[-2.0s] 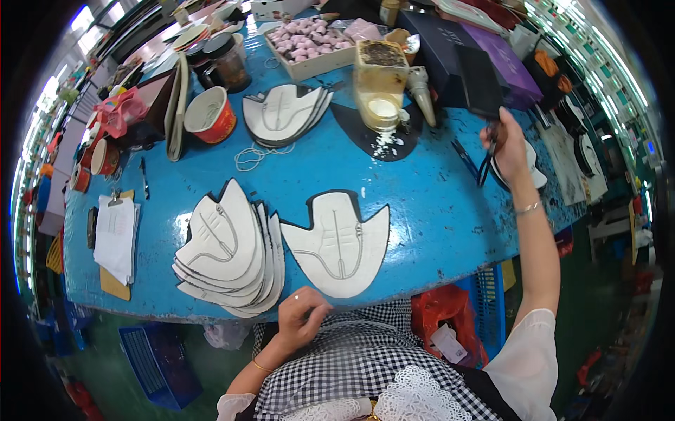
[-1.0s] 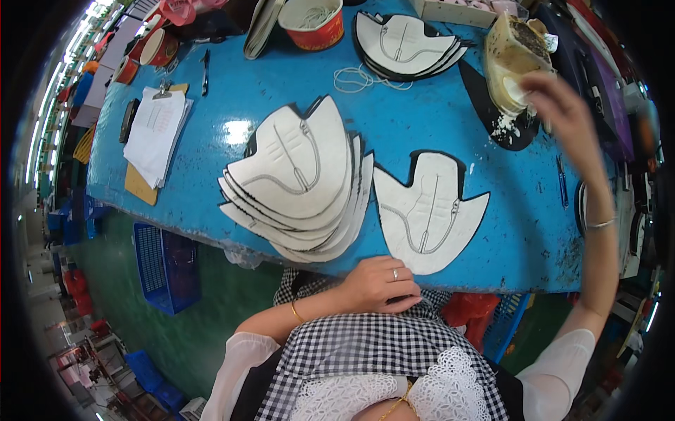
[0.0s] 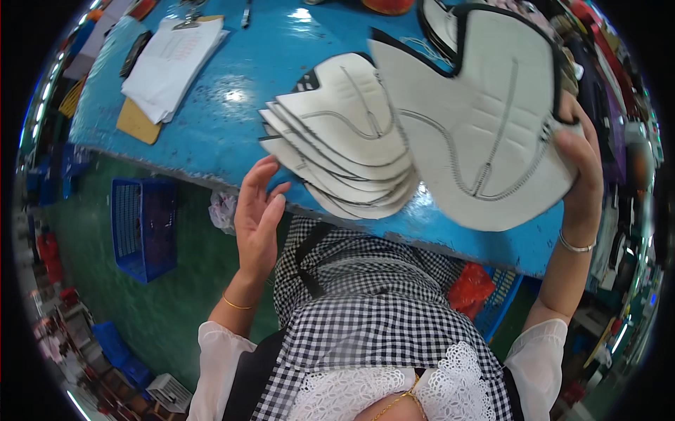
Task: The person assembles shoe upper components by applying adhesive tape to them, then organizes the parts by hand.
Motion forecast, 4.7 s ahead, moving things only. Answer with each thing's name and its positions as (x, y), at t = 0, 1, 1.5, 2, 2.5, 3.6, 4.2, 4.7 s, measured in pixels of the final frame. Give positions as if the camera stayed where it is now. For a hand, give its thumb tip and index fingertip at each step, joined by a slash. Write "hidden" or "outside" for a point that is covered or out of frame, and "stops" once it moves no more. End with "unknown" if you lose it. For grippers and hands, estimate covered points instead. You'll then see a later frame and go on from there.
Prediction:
white-lined black shoe upper: (494, 126) (370, 111) (276, 46) (256, 47) stops
thick stack of white shoe uppers: (343, 142) (358, 139) (287, 75) (264, 76) stops
stack of black-edged white shoe uppers: (438, 26) (438, 26) (438, 26) (484, 26) (424, 148) (507, 223) stops
white-lined black shoe upper: (469, 33) (469, 33) (469, 33) (476, 20) (425, 154) hidden hidden hidden
left hand: (278, 199)/(272, 164) (346, 137)/(348, 124) (233, 75)/(250, 69) (212, 79)/(189, 51) (395, 207)/(391, 167) (257, 218)/(259, 212) (343, 177)/(346, 169) (338, 164)/(348, 158)
right hand: (561, 124)/(551, 106) (419, 130)/(432, 110) (512, 68)/(507, 73) (505, 29)/(505, 26) (494, 199)/(486, 158) (326, 182)/(313, 172) (294, 239)/(266, 242) (283, 248)/(259, 254)

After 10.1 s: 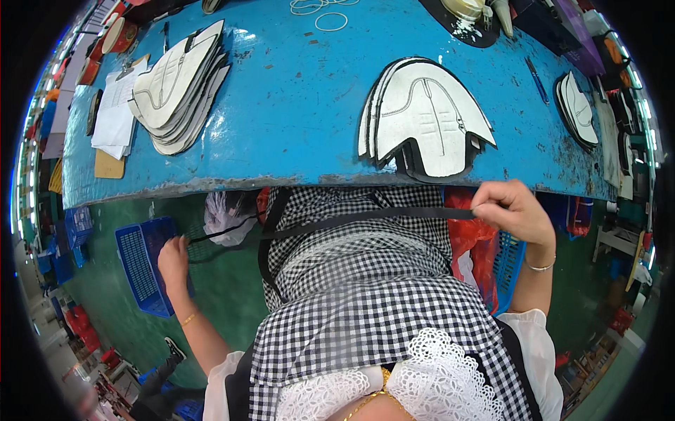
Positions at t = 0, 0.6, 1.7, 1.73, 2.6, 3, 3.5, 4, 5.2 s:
stack of black-edged white shoe uppers: (424, 118) (424, 118) (418, 123) (417, 124) (405, 136) stops
long black tape strip: (332, 221) (407, 211) (388, 163) (379, 167) (314, 83) (351, 124) (333, 106) (337, 106) (346, 104)
white-lined black shoe upper: (435, 119) (435, 119) (427, 125) (426, 126) (417, 134) stops
left hand: (181, 237)/(184, 243) (358, 223)/(357, 230) (379, 174)/(371, 167) (366, 172)/(358, 165) (295, 78)/(287, 71) (343, 120)/(336, 118) (323, 104)/(318, 102) (326, 105)/(321, 104) (338, 98)/(333, 97)
right hand: (470, 213)/(472, 217) (452, 205)/(452, 209) (459, 121)/(480, 100) (454, 123)/(478, 100) (453, 111)/(465, 106) (470, 77)/(448, 59) (493, 66)/(494, 63) (492, 60)/(487, 50) (538, 82)/(544, 76)

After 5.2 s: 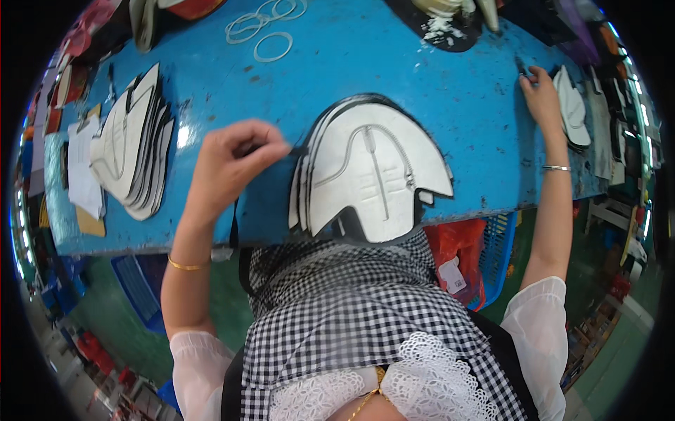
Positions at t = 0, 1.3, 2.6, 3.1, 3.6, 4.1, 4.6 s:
long black tape strip: (294, 152) (381, 172) (386, 174) (389, 177) (384, 166) (382, 159) (379, 106)
blue thread snips: (526, 74) (434, 185) (426, 201) (407, 198) (406, 165) (417, 158) (398, 207)
left hand: (285, 147)/(280, 145) (380, 190)/(380, 181) (381, 185)/(382, 180) (379, 175)/(379, 171) (373, 154)/(365, 146) (368, 153)/(369, 148) (380, 116)/(376, 117)
right hand: (525, 78)/(533, 71) (432, 193)/(432, 183) (431, 206)/(432, 197) (421, 198)/(424, 188) (423, 178)/(423, 169) (417, 168)/(427, 154) (407, 208)/(404, 188)

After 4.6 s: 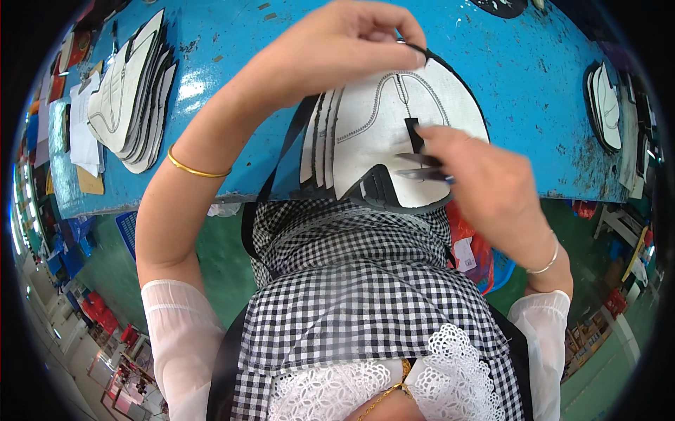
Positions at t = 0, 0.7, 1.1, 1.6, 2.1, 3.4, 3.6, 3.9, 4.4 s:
long black tape strip: (416, 49) (395, 102) (408, 118) (404, 111) (406, 107) (261, 92) (389, 62) (395, 116) (398, 115)
blue thread snips: (429, 168) (575, 127) (533, 139) (440, 155) (434, 137) (451, 101) (531, 123) (590, 150) (422, 151)
white-lined black shoe upper: (403, 128) (515, 109) (504, 81) (504, 81) (504, 81) (504, 81) hidden hidden hidden
white-lined black shoe upper: hidden (415, 144) (415, 144) (415, 144) (415, 144) (405, 92) (531, 99) (511, 99) (511, 99)
left hand: (417, 60)/(411, 63) (406, 123)/(401, 118) (402, 134)/(400, 127) (390, 101)/(386, 91) (386, 94)/(384, 88) outside (423, 97)/(413, 86) (395, 137)/(391, 130) (397, 122)/(393, 106)
right hand: (437, 171)/(437, 148) (567, 138)/(566, 120) (526, 135)/(527, 121) (450, 154)/(452, 141) (449, 130)/(451, 120) (425, 108)/(428, 87) (589, 147)/(567, 132) (587, 147)/(582, 139) (446, 157)/(444, 147)

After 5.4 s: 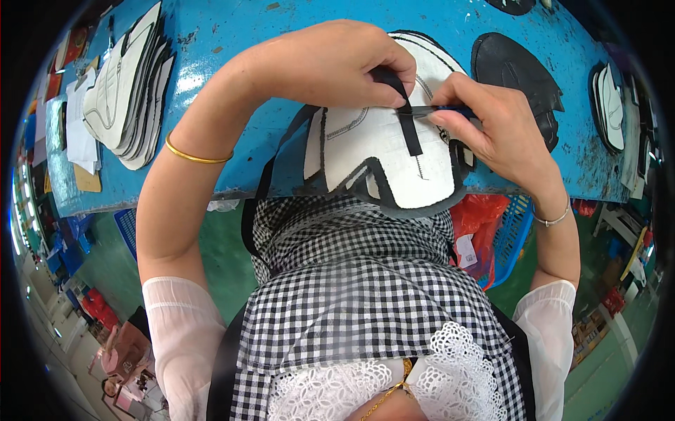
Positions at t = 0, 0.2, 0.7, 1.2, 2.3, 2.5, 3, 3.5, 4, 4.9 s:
long black tape strip: (399, 95) (396, 91) (391, 60) (261, 99) (409, 110) (404, 101) (404, 102) (400, 89) (408, 53) (397, 117)
blue thread snips: (432, 111) (431, 111) (413, 151) (544, 104) (443, 142) (444, 134) (433, 136) (428, 96) (390, 143) (574, 138)
white-lined black shoe upper: (403, 133) (403, 133) (403, 133) (491, 77) (522, 81) (522, 81) (522, 81) (522, 81) (522, 81) hidden
white-lined black shoe upper: hidden hidden hidden (416, 128) (416, 128) (416, 128) (416, 128) (416, 128) (399, 108) (523, 103)
left hand: (394, 99)/(389, 88) (393, 101)/(391, 89) (396, 87)/(395, 75) (380, 43)/(383, 42) (409, 113)/(400, 98) (396, 95)/(386, 83) (387, 91)/(383, 85) (386, 89)/(385, 81) (397, 66)/(389, 61) (390, 131)/(385, 123)
right hand: (433, 121)/(447, 107) (430, 122)/(442, 104) (430, 155)/(431, 133) (511, 107)/(500, 95) (456, 147)/(457, 133) (458, 139)/(459, 125) (454, 122)/(445, 113) (430, 105)/(444, 86) (416, 150)/(409, 121) (568, 145)/(564, 132)

